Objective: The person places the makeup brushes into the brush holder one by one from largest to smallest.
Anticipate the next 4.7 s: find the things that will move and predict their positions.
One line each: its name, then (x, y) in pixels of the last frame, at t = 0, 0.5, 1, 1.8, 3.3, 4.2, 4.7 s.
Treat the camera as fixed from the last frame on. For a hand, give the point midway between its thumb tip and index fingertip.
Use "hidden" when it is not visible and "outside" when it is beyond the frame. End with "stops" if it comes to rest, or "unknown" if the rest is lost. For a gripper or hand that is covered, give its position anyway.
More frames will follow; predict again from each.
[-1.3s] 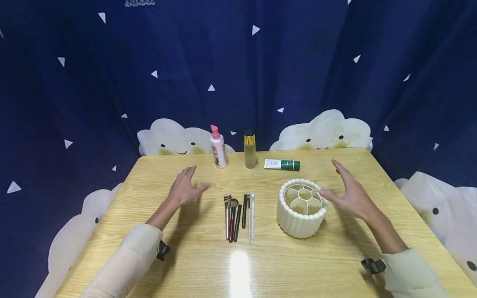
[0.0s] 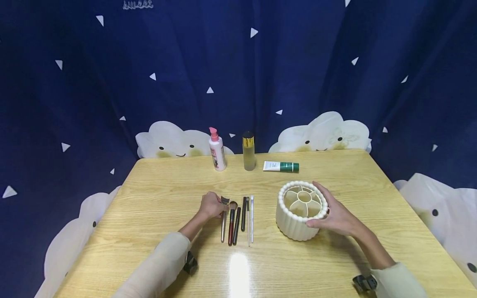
metallic-handled fan brush: (224, 219) (221, 214) (232, 193) (272, 170) (290, 186) stops
left hand: (226, 209) (225, 201) (235, 176) (268, 153) (291, 181) (254, 181) (234, 197)

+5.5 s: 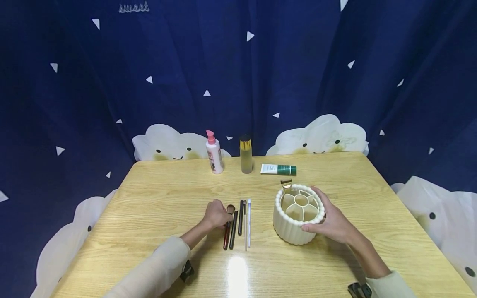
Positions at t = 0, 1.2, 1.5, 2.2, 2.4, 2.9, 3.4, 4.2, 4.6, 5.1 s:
red-handled powder brush: (227, 228) (232, 202) (246, 198) (276, 182) (276, 184) (280, 195) (282, 200) (281, 194) stops
left hand: (230, 220) (239, 191) (252, 185) (274, 172) (274, 174) (280, 189) (283, 198) (266, 193) (245, 199) (236, 216)

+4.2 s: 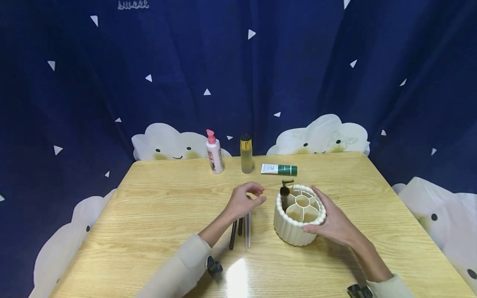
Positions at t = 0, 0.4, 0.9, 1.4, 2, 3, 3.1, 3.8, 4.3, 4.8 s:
longer black makeup brush: (233, 234) (233, 234) (233, 234) (229, 230) (228, 228) (246, 204) (250, 201) (270, 191) (278, 194) (283, 204)
left hand: (267, 194) (246, 199) (236, 216) (237, 219) (236, 216) (249, 188) (252, 185) (266, 177) (273, 181) (281, 191)

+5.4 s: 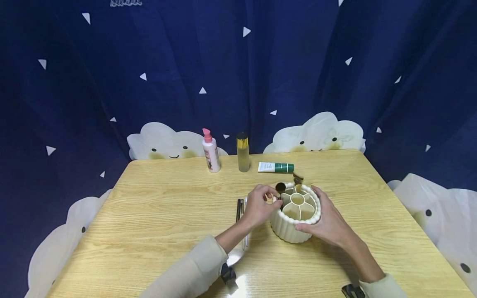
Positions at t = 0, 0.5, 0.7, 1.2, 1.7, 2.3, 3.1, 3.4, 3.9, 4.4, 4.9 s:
shorter black makeup brush: (238, 210) (238, 210) (238, 210) (238, 210) (237, 217) (233, 215) (244, 199) (253, 190) (268, 183) (274, 189) (278, 195)
left hand: (282, 200) (266, 197) (255, 195) (240, 203) (238, 209) (237, 209) (246, 188) (253, 179) (265, 172) (272, 177) (278, 187)

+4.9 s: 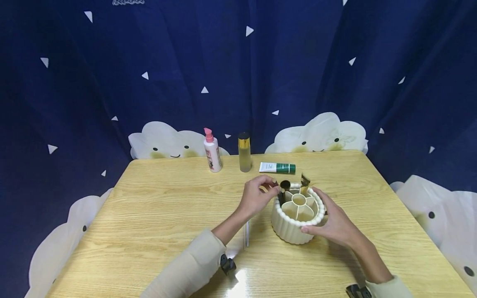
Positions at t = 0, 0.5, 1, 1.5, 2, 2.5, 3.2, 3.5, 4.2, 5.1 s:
thin beige brush with dark tip: (244, 232) (244, 232) (244, 232) (244, 232) (243, 224) (236, 222) (242, 214) (250, 204) (265, 180) (277, 194)
left hand: (280, 187) (283, 196) (273, 193) (250, 204) (243, 213) (241, 215) (248, 199) (254, 191) (263, 168) (275, 182)

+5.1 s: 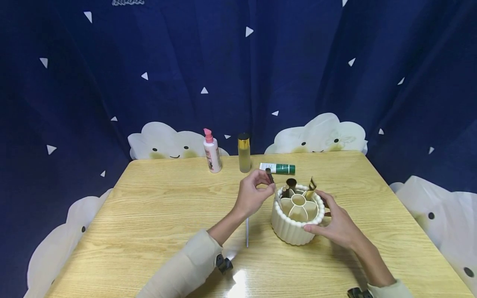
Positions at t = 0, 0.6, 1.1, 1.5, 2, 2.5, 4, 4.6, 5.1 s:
thin beige brush with dark tip: (277, 195) (279, 203) (280, 205) (280, 200) stops
thin white makeup brush: (247, 227) (247, 227) (247, 227) (247, 227) (247, 227) (248, 223) (259, 201) (265, 184) (272, 190)
left hand: (275, 183) (277, 195) (281, 202) (274, 201) (251, 203) (250, 212) (259, 185) (261, 175) (267, 180)

